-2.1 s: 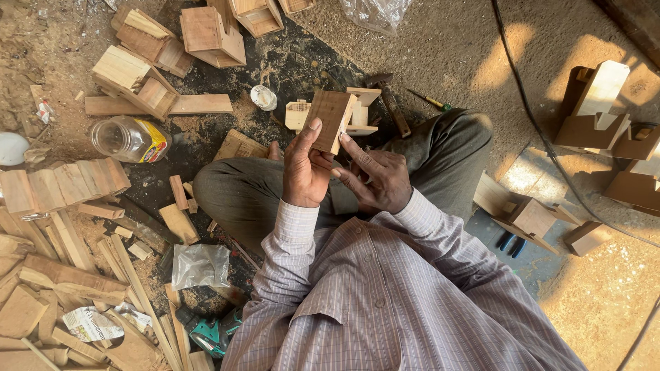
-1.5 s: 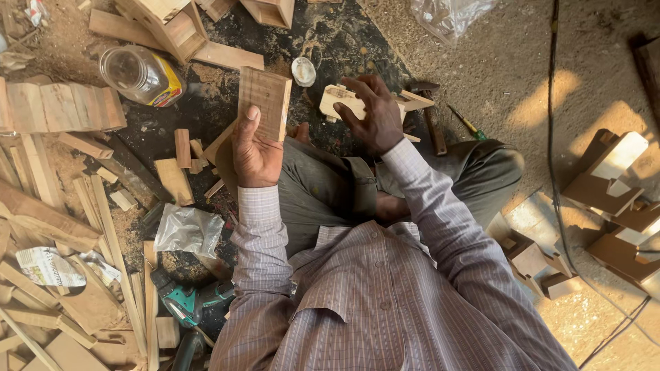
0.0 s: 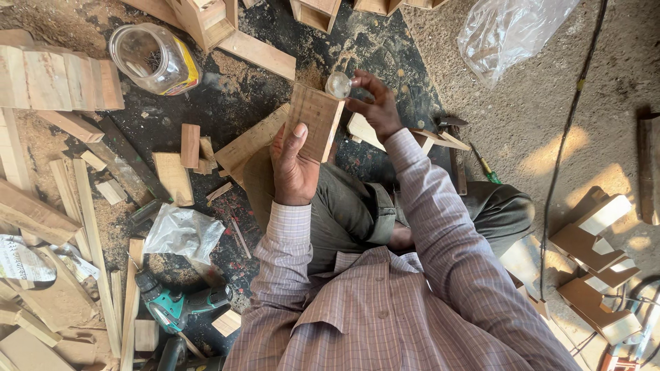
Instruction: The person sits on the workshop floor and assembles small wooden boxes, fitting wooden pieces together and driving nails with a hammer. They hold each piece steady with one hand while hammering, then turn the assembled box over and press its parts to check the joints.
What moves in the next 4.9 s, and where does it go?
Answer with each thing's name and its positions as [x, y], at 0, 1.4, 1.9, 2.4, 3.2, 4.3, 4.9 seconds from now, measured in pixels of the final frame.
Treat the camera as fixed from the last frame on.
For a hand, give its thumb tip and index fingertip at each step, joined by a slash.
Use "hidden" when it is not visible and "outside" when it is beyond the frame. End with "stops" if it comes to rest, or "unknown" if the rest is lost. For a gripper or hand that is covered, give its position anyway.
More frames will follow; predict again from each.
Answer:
square wooden panel: [313, 122] [369, 164] [377, 164] [377, 164] [383, 168] [429, 177] [443, 158]
left hand: [298, 130]/[304, 112] [346, 169]/[355, 160] [357, 169]/[364, 159] [355, 169]/[363, 157] [365, 170]/[369, 158] [425, 168]/[426, 161] [444, 152]/[435, 149]
right hand: [343, 102]/[351, 84] [420, 186]/[426, 171] [421, 178]/[436, 158] [396, 221]/[401, 207] [408, 224]/[421, 199] [468, 200]/[510, 182] [459, 191]/[498, 168]

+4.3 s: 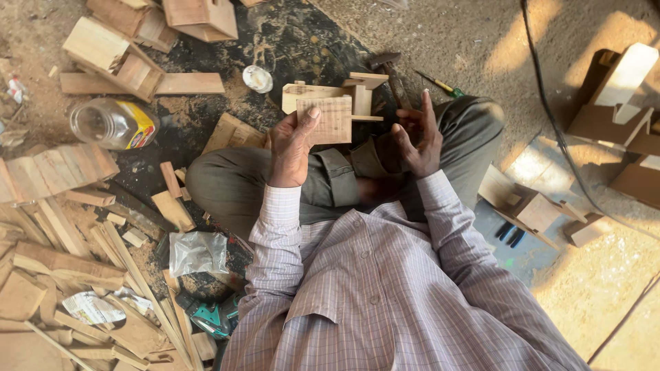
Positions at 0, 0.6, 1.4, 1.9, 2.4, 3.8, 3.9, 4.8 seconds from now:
square wooden panel: [326, 120] [364, 98] [366, 96] [365, 96] [364, 97] [349, 103] [350, 101] [342, 109]
partly assembled wooden box with long back plate: [345, 94] [345, 94] [345, 94] [345, 94] [345, 94] [337, 62] [334, 60] [330, 65]
left hand: [312, 113]/[319, 106] [357, 92]/[355, 93] [363, 107]/[347, 86] [363, 107]/[347, 86] [361, 108]/[348, 87] [336, 88]/[333, 89] [338, 88]/[319, 84] [338, 99]/[304, 89]
right hand: [396, 127]/[429, 90] [385, 122]/[420, 82] [382, 115]/[416, 82] [372, 130]/[431, 62] [368, 128]/[408, 54] [371, 114]/[369, 81] [372, 106]/[369, 77] [353, 94]/[384, 59]

